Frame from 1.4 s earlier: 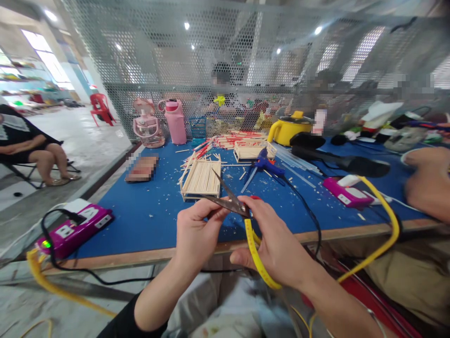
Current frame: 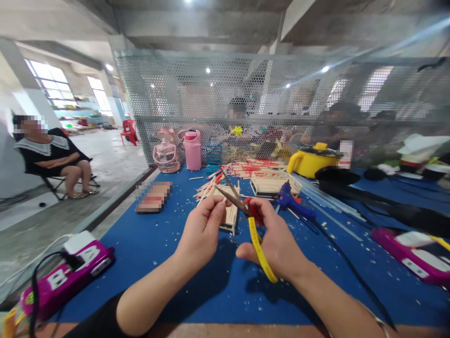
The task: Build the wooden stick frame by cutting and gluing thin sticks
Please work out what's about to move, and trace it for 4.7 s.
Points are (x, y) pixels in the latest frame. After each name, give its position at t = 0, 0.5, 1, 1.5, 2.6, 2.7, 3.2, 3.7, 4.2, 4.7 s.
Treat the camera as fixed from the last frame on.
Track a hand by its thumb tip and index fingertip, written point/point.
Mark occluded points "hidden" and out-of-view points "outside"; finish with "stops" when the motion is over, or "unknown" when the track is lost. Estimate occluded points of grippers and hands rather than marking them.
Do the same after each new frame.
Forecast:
scissors with yellow and red handles: (247, 210) (240, 216) (242, 218) (243, 223) (244, 216) (243, 217) (243, 220) (244, 220) (243, 218) (239, 222)
thin wooden stick: (225, 200) (219, 211) (222, 212) (223, 217) (226, 210) (226, 211) (226, 211) (227, 214) (227, 214) (222, 216)
left hand: (224, 199)/(227, 208) (221, 211)/(226, 211) (224, 214)/(229, 212) (227, 219)/(235, 221) (228, 213)/(224, 212) (229, 214)/(224, 214) (227, 216)/(226, 213) (229, 219)/(228, 219) (225, 219)/(226, 217) (224, 220)/(226, 218)
right hand: (233, 250)/(246, 204) (226, 259)/(238, 210) (227, 257)/(236, 215) (232, 245)/(240, 230) (232, 238)/(240, 216) (231, 239)/(239, 217) (227, 244)/(236, 217) (228, 250)/(236, 219) (231, 249)/(240, 215) (232, 251)/(239, 217)

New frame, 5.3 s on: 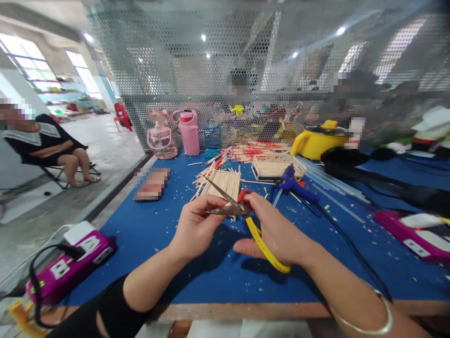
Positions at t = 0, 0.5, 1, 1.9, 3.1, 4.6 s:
scissors with yellow and red handles: (244, 210) (245, 209) (245, 210) (255, 200) (251, 204) (261, 192)
thin wooden stick: (226, 205) (227, 207) (230, 209) (228, 188) (232, 197) (233, 200)
left hand: (228, 209)/(228, 208) (227, 213)/(227, 212) (232, 211)/(230, 211) (229, 192)/(232, 192) (229, 201)/(238, 199) (235, 193)/(234, 175)
right hand: (232, 246)/(237, 206) (233, 243)/(242, 206) (238, 217)/(246, 216) (237, 217)/(245, 198) (235, 234)/(246, 201) (245, 201)/(250, 196)

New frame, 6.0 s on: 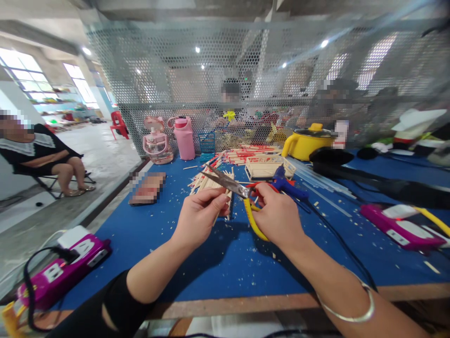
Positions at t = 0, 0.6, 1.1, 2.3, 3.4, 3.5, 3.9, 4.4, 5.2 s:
scissors with yellow and red handles: (245, 192) (242, 194) (242, 196) (240, 202) (243, 201) (242, 198) (241, 199) (241, 200) (310, 237)
thin wooden stick: (222, 203) (228, 202) (227, 203) (224, 202) (227, 197) (228, 195) (218, 195) (220, 198) (220, 185)
left hand: (230, 194)/(228, 194) (229, 194)/(229, 203) (229, 198)/(229, 205) (224, 197)/(227, 192) (227, 200)/(230, 196) (227, 198)/(229, 194) (219, 196)/(225, 194) (219, 194)/(226, 192) (215, 195)/(225, 179)
right hand: (247, 200)/(250, 197) (240, 208)/(245, 192) (241, 206)/(247, 194) (234, 218)/(237, 205) (237, 212)/(240, 208) (235, 211)/(240, 204) (232, 219)/(239, 200) (236, 214)/(245, 207) (314, 256)/(335, 268)

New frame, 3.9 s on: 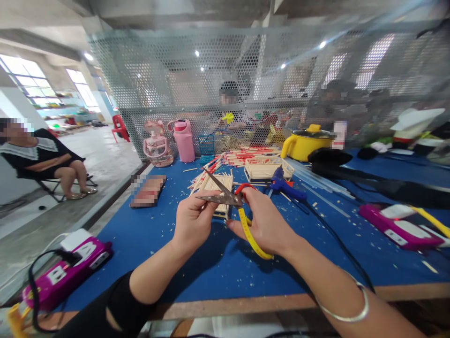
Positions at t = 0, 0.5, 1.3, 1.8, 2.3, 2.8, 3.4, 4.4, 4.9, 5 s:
scissors with yellow and red handles: (238, 201) (238, 201) (307, 237) (298, 223) (279, 214) stops
thin wooden stick: (216, 197) (218, 199) (218, 187) (241, 216) (229, 206) (242, 183) (245, 183) hidden hidden (307, 228)
left hand: (217, 198)/(223, 195) (216, 196)/(223, 193) (213, 197)/(222, 181) (236, 218)/(244, 207) (227, 207)/(223, 179) (196, 209)/(185, 190) (211, 218)/(200, 188) (215, 221)/(204, 189) (217, 219)/(203, 186) (218, 220)/(204, 186)
right hand: (229, 220)/(236, 201) (233, 216)/(242, 208) (311, 256)/(331, 268) (294, 228)/(310, 223) (236, 201)/(235, 210) (250, 175)/(251, 179) (259, 180)/(257, 181) unknown

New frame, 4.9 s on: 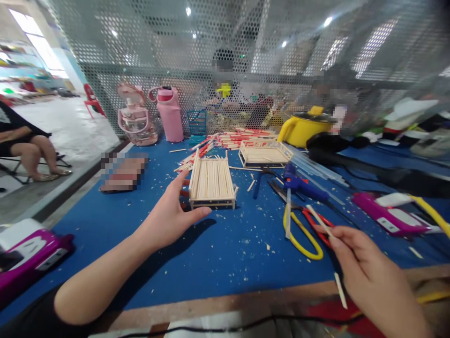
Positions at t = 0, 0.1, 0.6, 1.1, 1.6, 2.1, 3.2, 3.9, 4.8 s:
thin wooden stick: hidden (306, 216) (296, 215) (214, 184) stops
left hand: (208, 207)/(192, 169) (209, 209)/(193, 169) (211, 205)/(192, 168) (176, 175)/(184, 172) (196, 191)/(196, 181) (195, 189)/(198, 185) (197, 192)/(193, 176) (192, 189)/(195, 186) (194, 189)/(196, 187)

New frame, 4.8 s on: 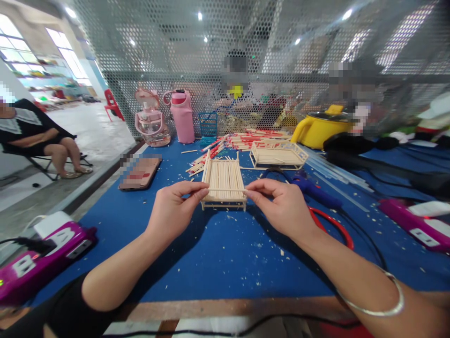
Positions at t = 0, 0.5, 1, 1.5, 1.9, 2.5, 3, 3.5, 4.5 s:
thin wooden stick: (226, 190) (225, 190) (232, 191) (238, 234) (217, 217) (181, 185) (184, 184) (186, 185) (210, 213)
blue hot glue gun: (310, 188) (310, 188) (310, 188) (308, 188) (309, 186) (275, 207) (252, 203) (250, 203) (261, 221)
left hand: (207, 190)/(208, 188) (193, 178)/(196, 175) (224, 192)/(227, 190) (234, 234)/(228, 235) (222, 206)/(210, 218) (200, 200)/(186, 195) (203, 201)/(190, 198) (200, 201)/(189, 200) (238, 223)/(212, 239)
right hand: (247, 191)/(244, 191) (247, 191)/(244, 191) (246, 191)/(242, 191) (311, 193)/(313, 185) (321, 193)/(312, 184) (289, 216)/(260, 225) (264, 211)/(242, 235) (264, 210)/(246, 242) (269, 232)/(247, 265)

